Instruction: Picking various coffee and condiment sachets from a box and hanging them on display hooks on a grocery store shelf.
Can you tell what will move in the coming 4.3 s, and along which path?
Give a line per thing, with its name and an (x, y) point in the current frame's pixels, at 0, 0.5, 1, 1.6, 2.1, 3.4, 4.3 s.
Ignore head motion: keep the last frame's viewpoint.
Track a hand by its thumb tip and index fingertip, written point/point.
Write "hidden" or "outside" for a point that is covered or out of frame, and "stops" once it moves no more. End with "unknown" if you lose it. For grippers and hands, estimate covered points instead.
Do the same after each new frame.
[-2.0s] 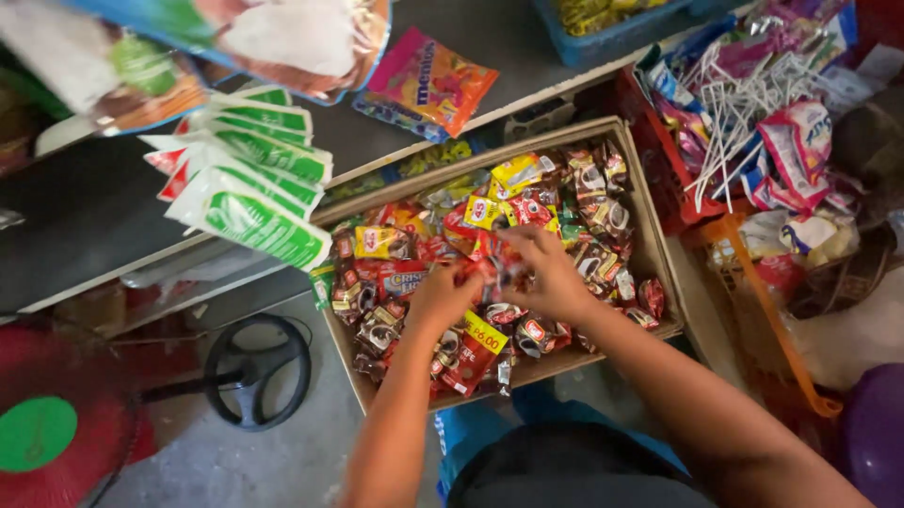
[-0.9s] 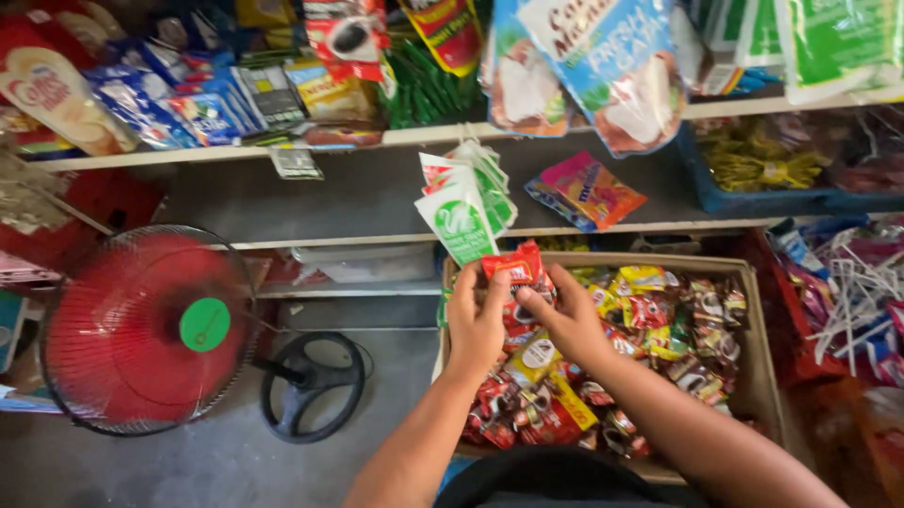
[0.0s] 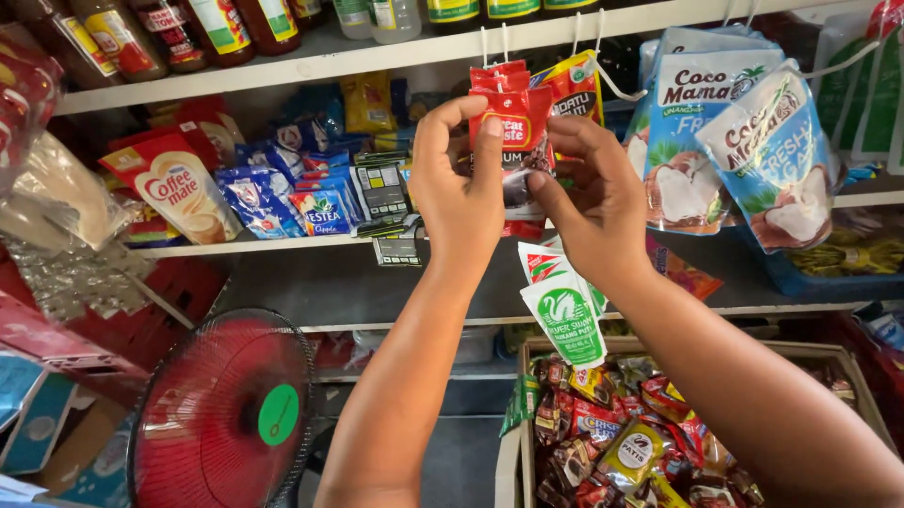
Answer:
red Great Taste coffee sachet: (514, 158) (521, 156) (513, 166) (505, 136) (513, 139) hidden hidden
red Great Taste coffee sachet: hidden hidden hidden hidden hidden (556, 495) (649, 436)
left hand: (495, 118)/(481, 106) (505, 123)/(495, 107) (495, 131)/(484, 117) (504, 151)/(483, 107) (505, 165)/(491, 130) (541, 484)/(531, 462) (641, 460)/(618, 434)
right hand: (533, 180)/(554, 122) (544, 179)/(561, 124) (534, 179)/(548, 128) (524, 163)/(532, 115) (537, 180)/(547, 135) outside/(565, 494) (682, 427)/(668, 413)

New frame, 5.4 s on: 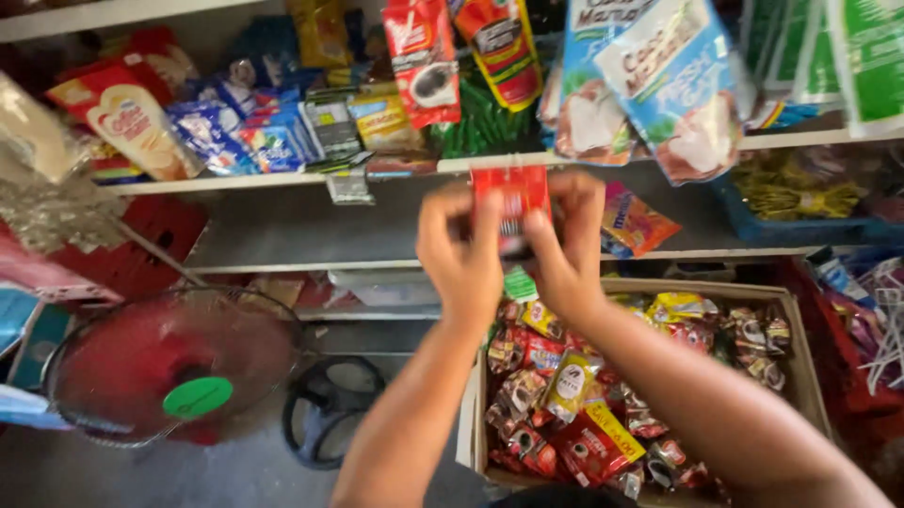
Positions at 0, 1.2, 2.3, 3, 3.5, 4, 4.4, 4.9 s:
red Great Taste coffee sachet: (510, 212) (431, 82) (425, 72) hidden hidden hidden hidden (347, 84)
red Great Taste coffee sachet: hidden hidden hidden (475, 413) (458, 410) (481, 358) (535, 334) (520, 317)
yellow patis sachet: (571, 384) (571, 384) (571, 384) (513, 344) (530, 364) stops
left hand: (490, 203)/(476, 205) (382, 26)/(383, 50) (408, 82)/(372, 60) (470, 379)/(463, 370) (474, 443)/(481, 408) (488, 365)/(470, 368) (541, 368)/(526, 332) (502, 290)/(504, 286)
right hand: (535, 219)/(553, 193) (428, 62)/(447, 33) (442, 110)/(464, 77) (512, 373)/(513, 360) (522, 446)/(505, 429) (523, 396)/(520, 377) (535, 344)/(531, 335) (533, 328)/(531, 291)

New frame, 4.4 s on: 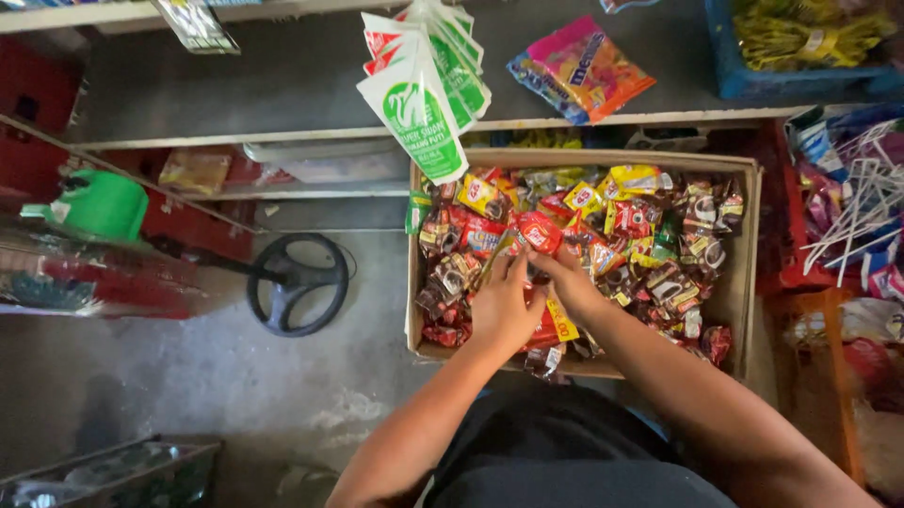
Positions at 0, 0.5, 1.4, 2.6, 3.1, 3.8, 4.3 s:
red Great Taste coffee sachet: (534, 248) (521, 242) outside outside hidden hidden hidden
left hand: (541, 287)/(524, 246) (499, 212)/(500, 203) outside outside (389, 91)/(320, 55) (466, 238)/(461, 219) (463, 221)/(461, 210)
right hand: (533, 255)/(527, 242) (534, 248)/(532, 202) outside outside (467, 126)/(471, 110) (503, 269)/(505, 261) (504, 274)/(506, 262)

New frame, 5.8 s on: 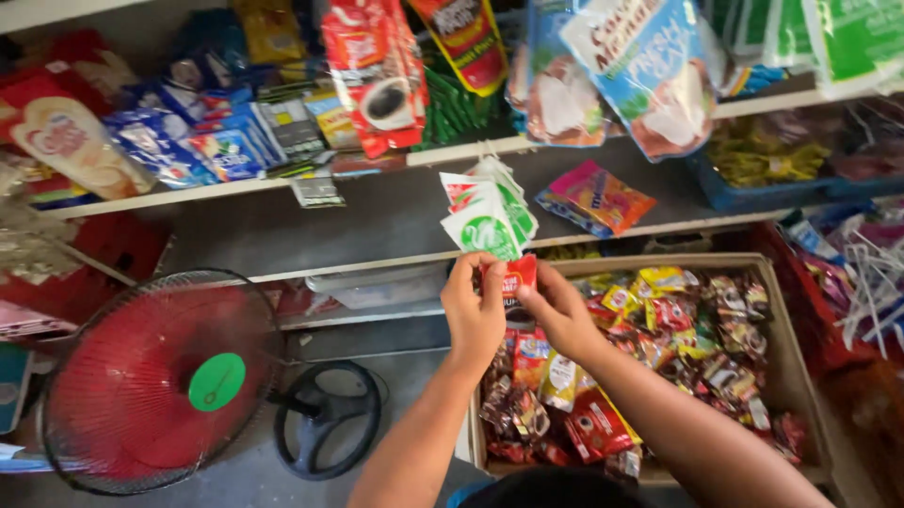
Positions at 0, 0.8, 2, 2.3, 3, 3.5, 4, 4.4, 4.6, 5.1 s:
red Great Taste coffee sachet: (513, 289) (408, 78) (391, 88) (381, 78) hidden hidden hidden hidden hidden (292, 87)
red Great Taste coffee sachet: hidden hidden hidden hidden hidden hidden (497, 403) (495, 366) (501, 347) (494, 309)
left hand: (499, 264)/(493, 263) (304, 17)/(287, 10) (328, 54)/(313, 48) (345, 82)/(290, 41) (453, 305)/(444, 290) (467, 425)/(465, 424) (487, 405)/(468, 399) (479, 333)/(464, 354) (469, 317)/(459, 334) (440, 293)/(455, 295)
right hand: (524, 293)/(513, 273) (362, 42)/(365, 37) (373, 105)/(362, 45) (392, 133)/(379, 91) (507, 330)/(505, 323) (523, 435)/(506, 422) (521, 412)/(515, 390) (506, 376)/(498, 357) (512, 353)/(506, 338) (534, 305)/(519, 274)

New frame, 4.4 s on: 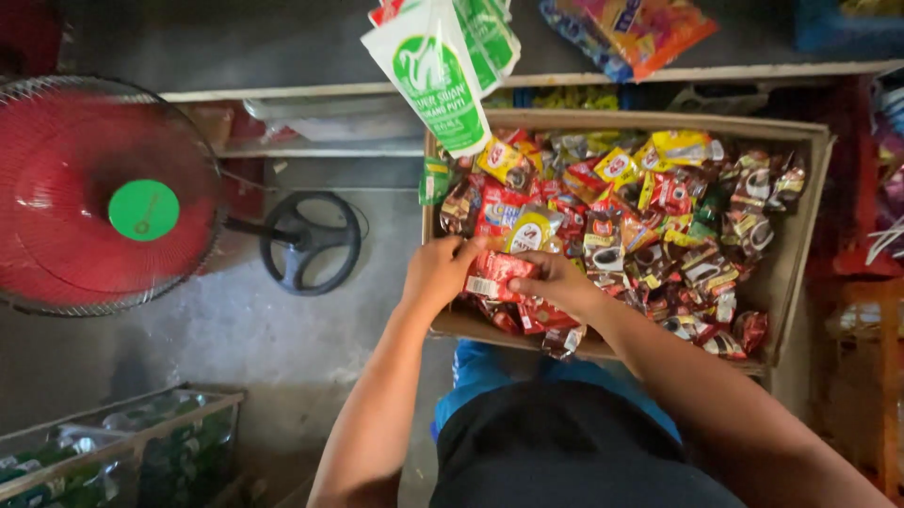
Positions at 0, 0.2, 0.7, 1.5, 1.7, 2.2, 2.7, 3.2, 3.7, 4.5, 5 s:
red Great Taste coffee sachet: (500, 277) (510, 260) (508, 222) (456, 101) hidden outside outside outside hidden hidden hidden
left hand: (485, 241)/(465, 262) (474, 223)/(461, 240) (438, 194)/(459, 195) (460, 114)/(428, 41) unknown
right hand: (510, 289)/(503, 263) (522, 269)/(516, 247) (564, 225)/(549, 178) (528, 75)/outside unknown

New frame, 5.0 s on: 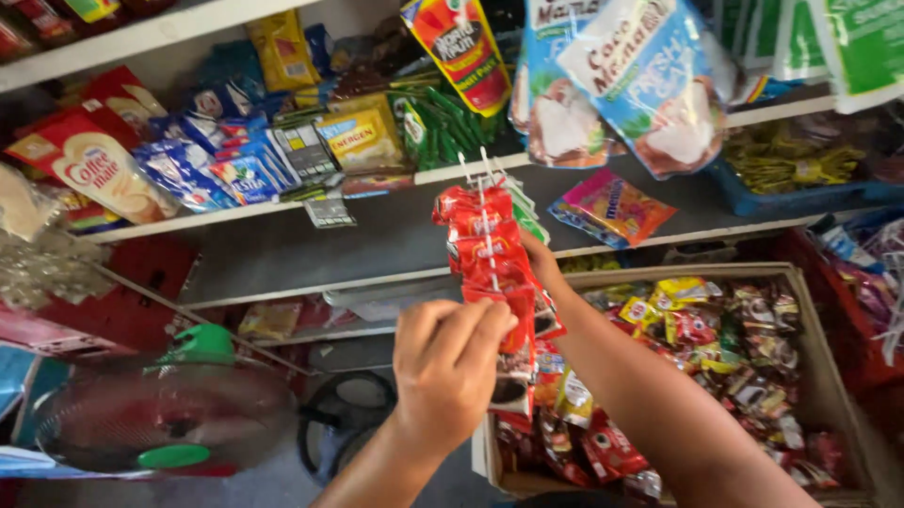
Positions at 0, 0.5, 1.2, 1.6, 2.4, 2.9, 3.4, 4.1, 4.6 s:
white display hook with red coffee sachets: (492, 268) (579, 299) (633, 225) (636, 219) (629, 223) (633, 224) (664, 252) stops
left hand: (509, 326)/(505, 307) (616, 361)/(608, 339) (645, 240)/(656, 230) (657, 230)/(666, 219) (660, 240)/(660, 233) (666, 253)/(656, 235) (821, 355)/(839, 345) outside outside
right hand: (509, 227)/(473, 231) (588, 271)/(552, 272) (639, 198)/(611, 196) (635, 205)/(614, 197) (651, 227)/(628, 225) (700, 258)/(691, 248) (796, 332)/(786, 323) outside outside

